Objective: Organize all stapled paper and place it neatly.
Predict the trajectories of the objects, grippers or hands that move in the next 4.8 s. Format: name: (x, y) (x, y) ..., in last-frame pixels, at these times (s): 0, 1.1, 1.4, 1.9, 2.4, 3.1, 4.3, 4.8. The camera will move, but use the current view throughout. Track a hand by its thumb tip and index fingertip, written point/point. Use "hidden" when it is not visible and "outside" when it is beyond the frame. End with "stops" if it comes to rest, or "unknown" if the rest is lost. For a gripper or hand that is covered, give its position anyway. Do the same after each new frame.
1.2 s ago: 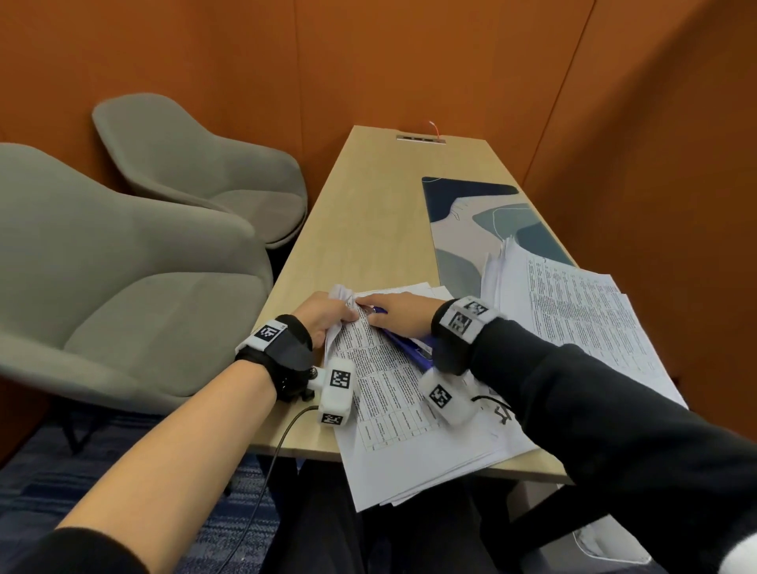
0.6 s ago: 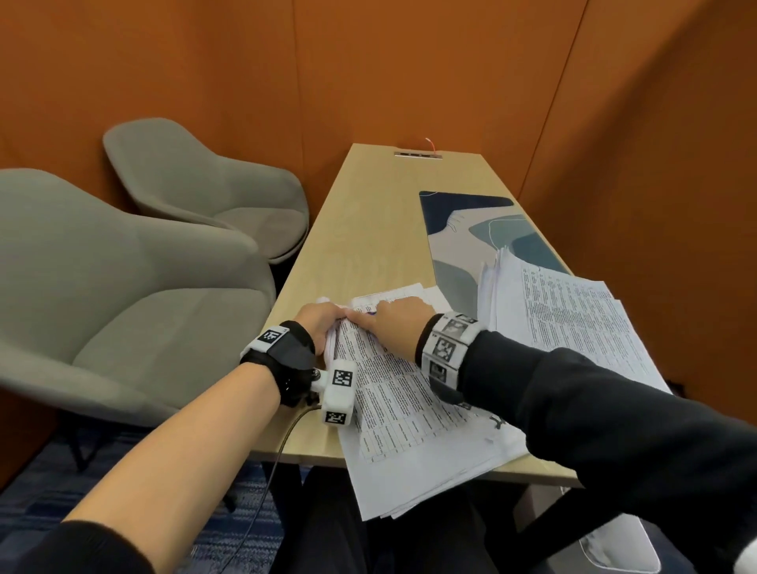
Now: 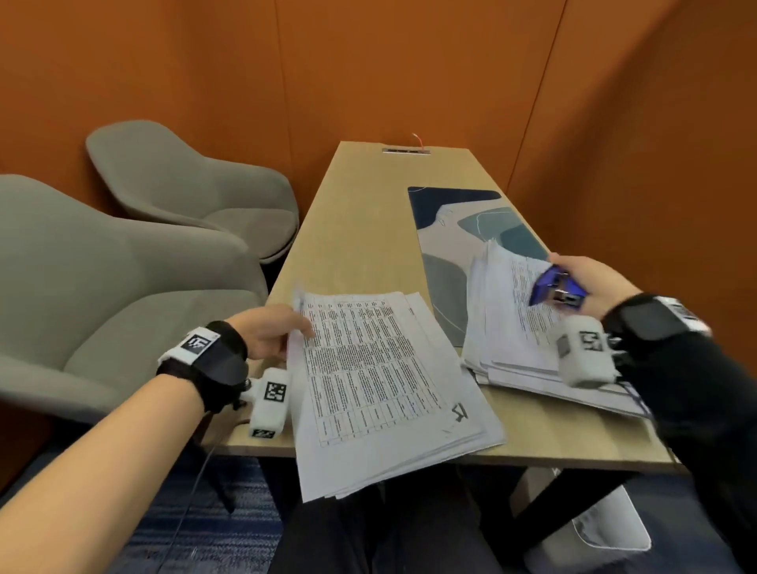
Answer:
printed paper packet marked 15: (378, 385) (308, 215) (328, 171) (340, 232) (330, 299) (389, 301) (520, 222) (543, 313)
blue stapler: (558, 290) (449, 342) (449, 342) (449, 342) (426, 331) (502, 44) (719, 131) (638, 311)
left hand: (309, 337)/(318, 335) (226, 192)/(231, 195) (231, 154)/(249, 148) (263, 208)/(281, 215) (268, 250)/(269, 266) (361, 214)/(349, 235) (465, 195)/(472, 187) (517, 304)/(469, 271)
right hand: (551, 257)/(548, 265) (384, 265)/(419, 228) (399, 192)/(391, 152) (370, 220)/(374, 214) (420, 332)/(431, 325) (438, 125)/(444, 143) (667, 115)/(660, 141) (583, 301)/(587, 314)

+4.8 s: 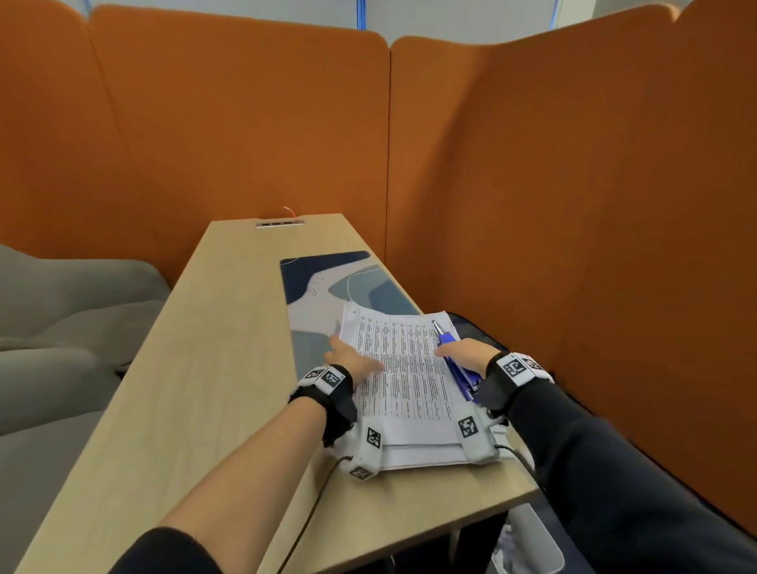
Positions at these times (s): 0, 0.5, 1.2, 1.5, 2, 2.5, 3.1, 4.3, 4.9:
printed paper packet marked 15: (405, 369) (404, 371) (278, 304) (252, 252) (258, 330) (267, 331) (251, 318) (273, 404) (271, 406)
blue stapler: (457, 361) (457, 367) (406, 435) (406, 435) (406, 435) (406, 435) (406, 435) (406, 435) (348, 399)
thick stack of printed papers: (414, 408) (414, 408) (249, 350) (180, 282) (192, 334) (210, 329) (160, 326) (250, 428) (251, 433)
left hand: (380, 366)/(333, 342) (375, 360)/(364, 350) (215, 285)/(208, 254) (155, 246)/(162, 248) (168, 278)/(164, 269) (173, 285)/(163, 270) (144, 269)/(134, 246) (220, 400)/(215, 407) (218, 411)/(220, 409)
right hand: (431, 352)/(441, 361) (428, 355)/(443, 367) (323, 293)/(331, 287) (305, 241)/(332, 223) (298, 302)/(313, 281) (297, 298)/(301, 286) (292, 272)/(295, 252) (375, 373)/(396, 365) (363, 390)/(363, 369)

